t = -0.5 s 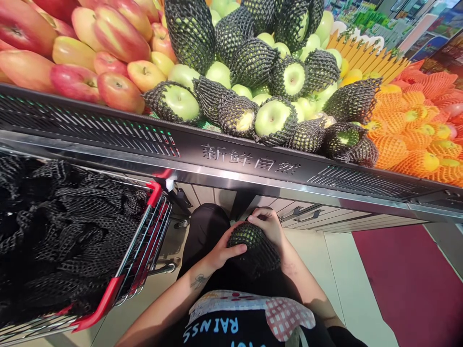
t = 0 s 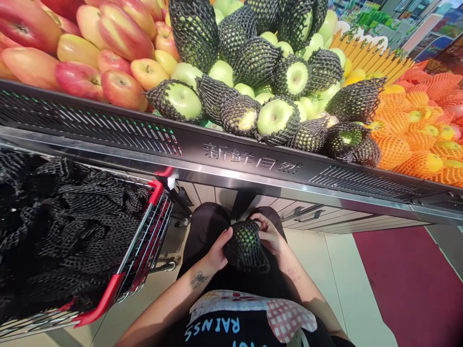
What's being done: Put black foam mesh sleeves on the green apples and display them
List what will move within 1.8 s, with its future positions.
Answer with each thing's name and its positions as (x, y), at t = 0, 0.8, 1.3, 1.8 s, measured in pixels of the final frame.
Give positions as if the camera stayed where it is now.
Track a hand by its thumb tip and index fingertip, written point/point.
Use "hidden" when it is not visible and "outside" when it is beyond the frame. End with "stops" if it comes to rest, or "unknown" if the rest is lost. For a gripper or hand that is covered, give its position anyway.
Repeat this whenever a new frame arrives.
green apple: (245, 241) (244, 242) (241, 251) (247, 247)
left hand: (232, 227)/(245, 232) (242, 220)/(229, 235) (235, 216)/(234, 227) (250, 260)/(248, 227)
right hand: (257, 235)/(251, 221) (254, 232)/(243, 237) (245, 229)/(240, 229) (248, 226)/(247, 232)

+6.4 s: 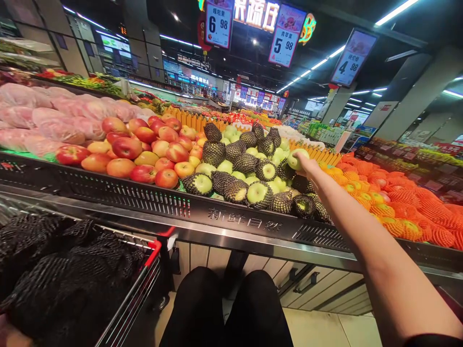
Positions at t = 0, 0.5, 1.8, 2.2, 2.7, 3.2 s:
green apple: (298, 159) (341, 274) outside outside outside outside
right hand: (294, 154)/(302, 157) (355, 280)/(322, 256) outside outside outside outside

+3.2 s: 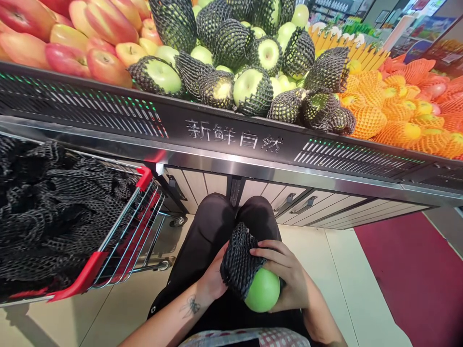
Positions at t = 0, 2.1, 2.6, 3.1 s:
green apple: (262, 288) (249, 241) (248, 241) hidden
black foam mesh sleeve: (241, 260) (247, 277) (228, 257) (215, 269)
left hand: (239, 252)/(241, 238) (250, 250)/(255, 232) unknown
right hand: (257, 308)/(257, 274) (249, 245)/(239, 238) (256, 244)/(250, 229) (233, 278)/(242, 277)

